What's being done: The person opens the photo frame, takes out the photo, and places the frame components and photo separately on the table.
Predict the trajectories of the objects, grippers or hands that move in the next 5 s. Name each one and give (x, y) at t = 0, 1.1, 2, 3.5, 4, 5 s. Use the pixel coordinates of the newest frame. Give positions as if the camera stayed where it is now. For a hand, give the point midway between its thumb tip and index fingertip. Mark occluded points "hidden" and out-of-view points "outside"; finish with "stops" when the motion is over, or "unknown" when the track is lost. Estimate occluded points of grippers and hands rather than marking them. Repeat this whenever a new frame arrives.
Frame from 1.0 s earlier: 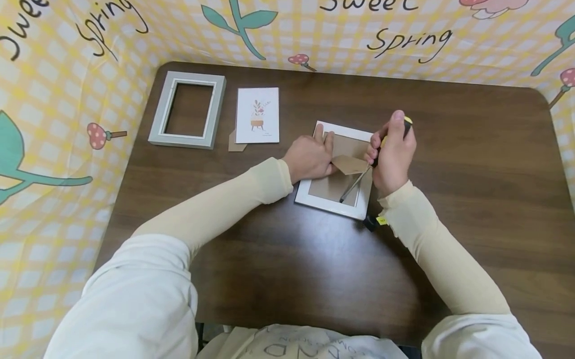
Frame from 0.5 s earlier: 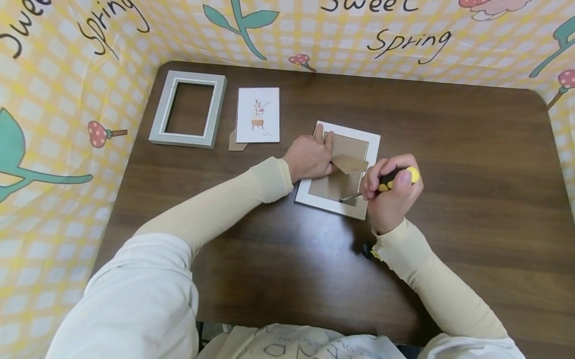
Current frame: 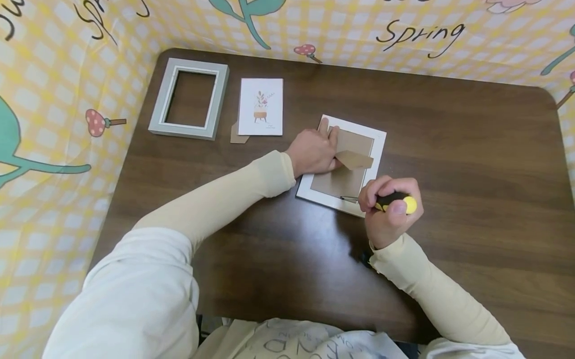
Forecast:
black and yellow screwdriver: (381, 202) (381, 184) (426, 156) hidden (457, 180) (457, 180)
brown backing board with stand: (343, 166) (343, 166) (344, 166) (409, 150) (411, 183) (426, 179)
left hand: (327, 143) (327, 142) (328, 145) (373, 175) (307, 151) (306, 151)
right hand: (380, 195) (377, 170) (412, 153) (411, 137) (410, 151) (424, 150)

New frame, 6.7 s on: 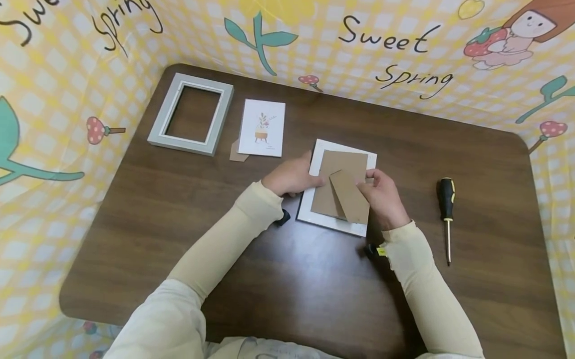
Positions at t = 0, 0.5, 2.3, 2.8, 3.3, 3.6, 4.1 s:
cream photo frame: (338, 187) (337, 186) (400, 215) (413, 214) (365, 182) (362, 180) (369, 178)
brown backing board with stand: (341, 185) (339, 186) (334, 205) (324, 208) stops
potted plant photo: hidden hidden (382, 192) (382, 191) (376, 187) (370, 185) (380, 185)
right hand: (348, 182) (353, 185) (363, 169) (360, 168) (388, 160) (387, 159) (393, 160)

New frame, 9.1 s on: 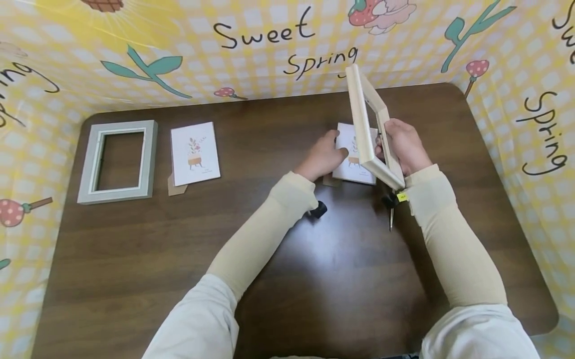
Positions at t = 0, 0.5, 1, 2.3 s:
cream photo frame: (374, 128) (375, 123) (289, 143) (277, 148)
brown backing board with stand: (332, 179) (345, 173) stops
potted plant photo: (354, 155) (368, 145) stops
left hand: (332, 140) (326, 128) (252, 128) (209, 163)
right hand: (371, 126) (382, 114) (309, 121) unknown

